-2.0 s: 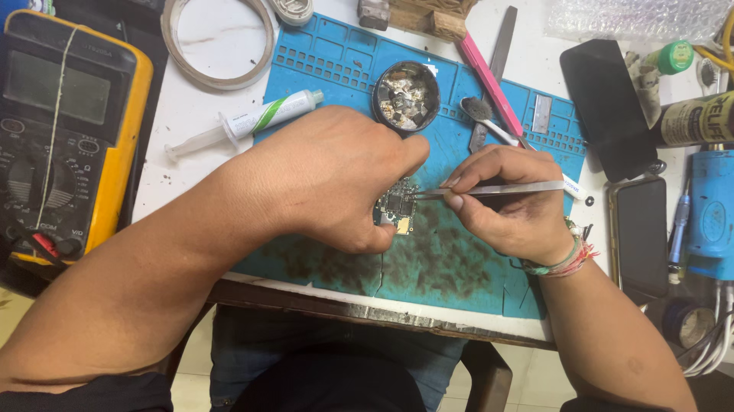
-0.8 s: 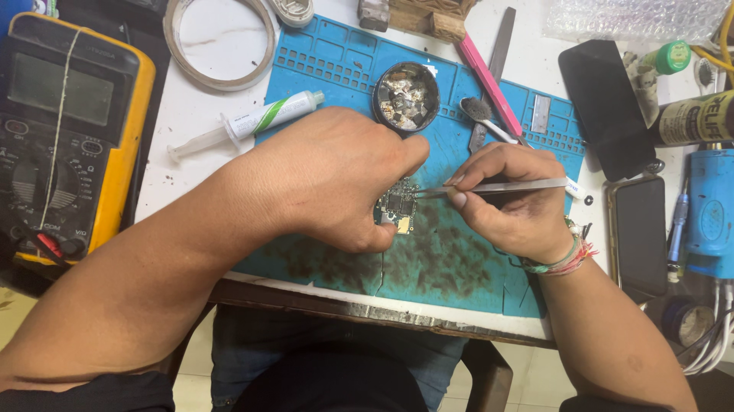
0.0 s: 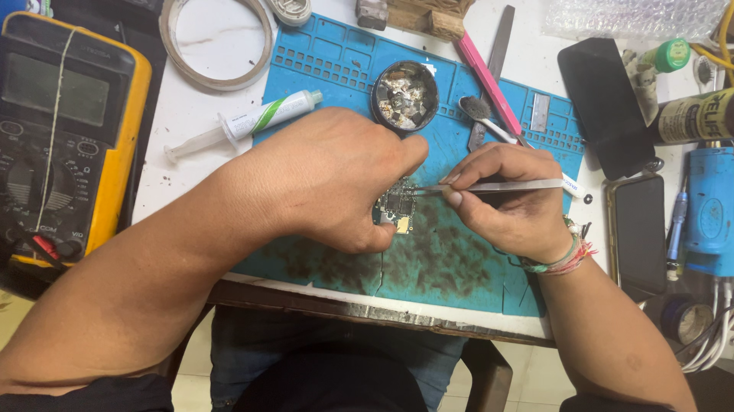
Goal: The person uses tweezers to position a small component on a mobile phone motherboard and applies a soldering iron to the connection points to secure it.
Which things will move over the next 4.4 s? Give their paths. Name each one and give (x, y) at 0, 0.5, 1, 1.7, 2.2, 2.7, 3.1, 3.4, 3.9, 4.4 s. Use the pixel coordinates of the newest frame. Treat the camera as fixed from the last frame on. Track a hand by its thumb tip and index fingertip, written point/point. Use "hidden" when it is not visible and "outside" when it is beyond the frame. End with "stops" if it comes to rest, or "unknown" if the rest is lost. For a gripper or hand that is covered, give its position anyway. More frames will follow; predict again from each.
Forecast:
metal tweezers: (489, 187) (509, 175) (527, 161) (495, 186) (491, 188) stops
left hand: (381, 230)/(391, 168) (382, 238)/(380, 164) (368, 223)/(392, 180) (379, 228)/(394, 176) stops
right hand: (455, 196)/(460, 187) (475, 173)/(484, 176) (485, 155)/(490, 151) (455, 197)/(463, 191) (452, 200)/(458, 194) (450, 203)/(455, 197) stops

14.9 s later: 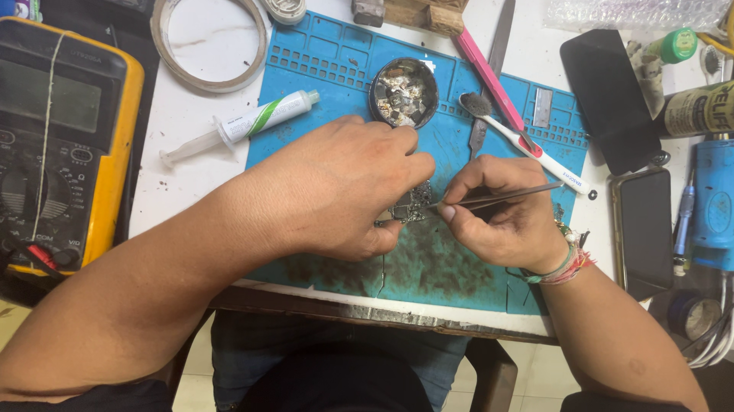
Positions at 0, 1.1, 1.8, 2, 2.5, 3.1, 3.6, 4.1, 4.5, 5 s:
metal tweezers: (491, 198) (492, 198) (530, 174) (508, 183) (499, 179) (492, 193) (495, 192) (493, 197) (506, 183) (500, 186)
left hand: (388, 228)/(397, 183) (390, 231)/(399, 184) (371, 233)/(383, 173) (370, 237)/(374, 174) (387, 233)/(378, 173) (390, 233)/(390, 175) (390, 230)/(387, 173) (388, 230)/(385, 175) (377, 234)/(386, 170) (392, 231)/(388, 166)
right hand: (450, 208)/(456, 207) (453, 208)/(459, 207) (490, 174)/(498, 172) (468, 187)/(478, 183) (458, 183)/(466, 177) (450, 192)/(456, 189) (451, 192)/(457, 188) (449, 193)/(455, 191) (462, 178)/(470, 174) (452, 185)/(461, 183)

